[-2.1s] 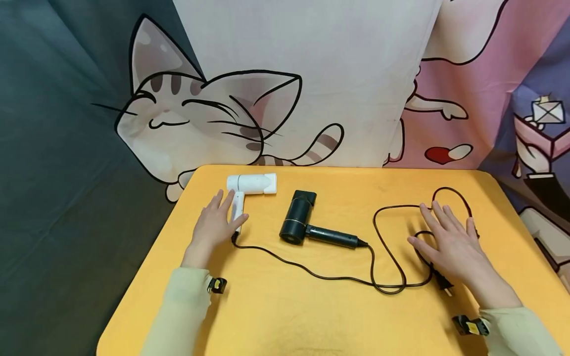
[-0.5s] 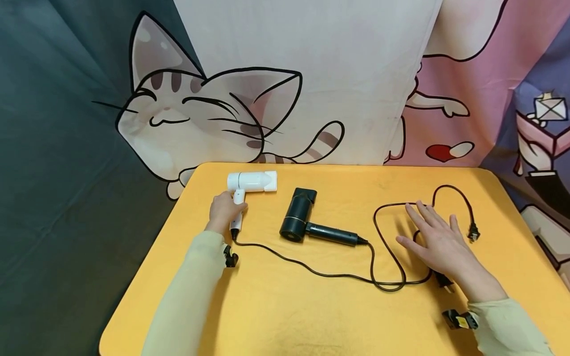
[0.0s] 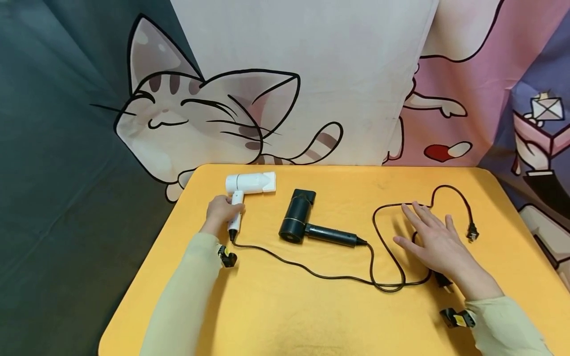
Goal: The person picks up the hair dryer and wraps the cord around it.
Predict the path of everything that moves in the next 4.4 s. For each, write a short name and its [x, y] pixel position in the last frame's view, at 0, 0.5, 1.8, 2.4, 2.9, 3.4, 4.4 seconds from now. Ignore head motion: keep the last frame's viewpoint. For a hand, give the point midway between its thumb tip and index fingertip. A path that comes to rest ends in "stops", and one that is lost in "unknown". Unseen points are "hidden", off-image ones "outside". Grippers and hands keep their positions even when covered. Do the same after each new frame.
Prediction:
white hair dryer with black cord: [242, 187] [240, 171] [300, 151] [312, 151] [316, 152] [324, 154] [321, 175]
left hand: [237, 207] [240, 193] [308, 175] [321, 175] [323, 176] [323, 179] [287, 169]
right hand: [399, 222] [386, 218] [331, 201] [330, 204] [335, 204] [344, 204] [359, 217]

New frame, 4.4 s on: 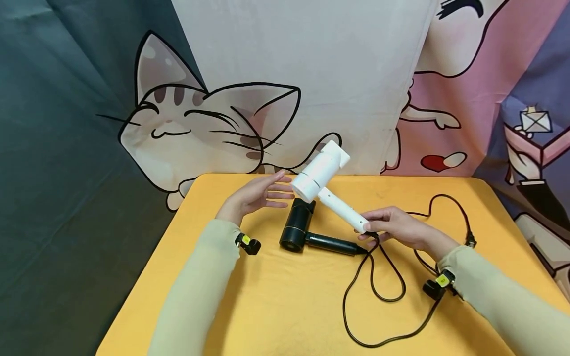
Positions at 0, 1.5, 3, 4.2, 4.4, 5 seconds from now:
white hair dryer with black cord: [321, 183] [306, 204] [285, 205] [291, 201] [291, 200] [291, 196]
left hand: [288, 177] [301, 194] [279, 196] [285, 192] stops
right hand: [359, 224] [359, 215] [373, 210] [344, 212] [346, 218] [347, 223]

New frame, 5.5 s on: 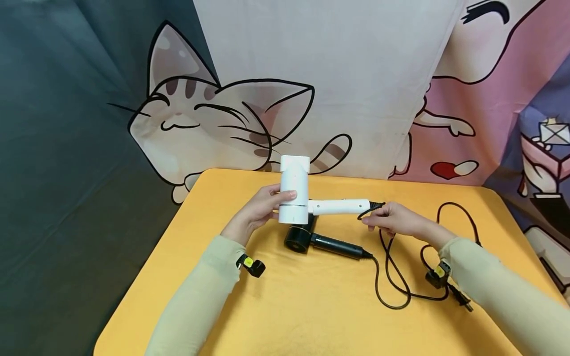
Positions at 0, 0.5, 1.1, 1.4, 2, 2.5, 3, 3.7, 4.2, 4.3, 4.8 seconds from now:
white hair dryer with black cord: [302, 201] [304, 210] [301, 206] [299, 202] [296, 191] [297, 187] [299, 191] [303, 205] [302, 206] [303, 206] [300, 199]
left hand: [296, 192] [298, 201] [295, 197] [294, 192] [291, 182] [291, 179] [291, 182] [296, 196] [297, 196] [297, 195] [294, 188]
right hand: [368, 228] [371, 217] [367, 204] [366, 203] [356, 218] [354, 222] [357, 221] [367, 210] [364, 204] [362, 203] [356, 205]

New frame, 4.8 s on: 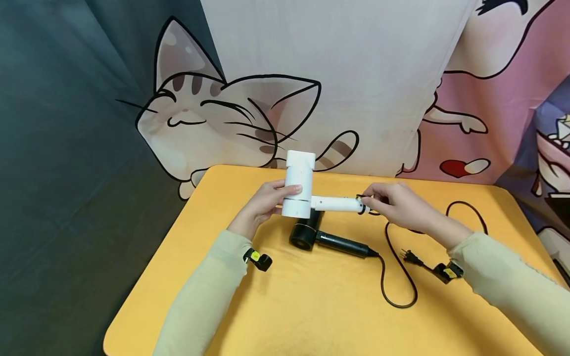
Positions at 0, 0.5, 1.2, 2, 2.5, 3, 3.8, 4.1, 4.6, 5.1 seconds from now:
left hand: [300, 186] [301, 183] [302, 181] [299, 181] [304, 187] [303, 194] [306, 195] [302, 189] [297, 185] [298, 181]
right hand: [362, 203] [364, 217] [359, 231] [359, 229] [367, 227] [376, 223] [367, 210] [367, 211] [359, 228] [354, 234]

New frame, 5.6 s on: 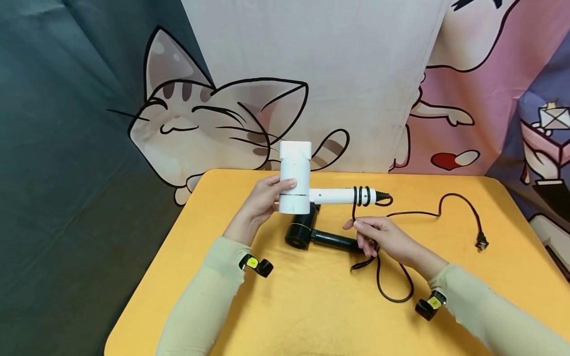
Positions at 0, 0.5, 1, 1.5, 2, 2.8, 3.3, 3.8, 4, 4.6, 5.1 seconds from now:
white hair dryer with black cord: [303, 190] [306, 194] [310, 201] [312, 210] [312, 210] [311, 203] [309, 193] [306, 185] [305, 187] [300, 192] [298, 194]
left hand: [295, 179] [298, 183] [303, 190] [307, 198] [309, 198] [305, 191] [302, 181] [299, 176] [296, 177] [292, 184] [290, 186]
right hand: [350, 228] [358, 225] [370, 222] [371, 210] [359, 207] [354, 212] [354, 220] [351, 227] [349, 228] [347, 227] [347, 223]

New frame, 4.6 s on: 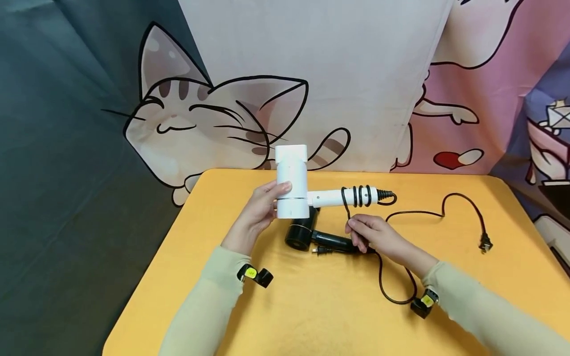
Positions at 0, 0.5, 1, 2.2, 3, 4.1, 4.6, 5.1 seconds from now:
white hair dryer with black cord: [300, 193] [298, 196] [305, 200] [309, 209] [305, 198] [297, 189] [301, 193] [305, 201]
left hand: [292, 185] [290, 187] [296, 190] [304, 199] [298, 185] [290, 178] [293, 183] [297, 191]
right hand: [348, 229] [349, 225] [351, 225] [351, 208] [342, 204] [336, 227] [340, 223] [348, 222]

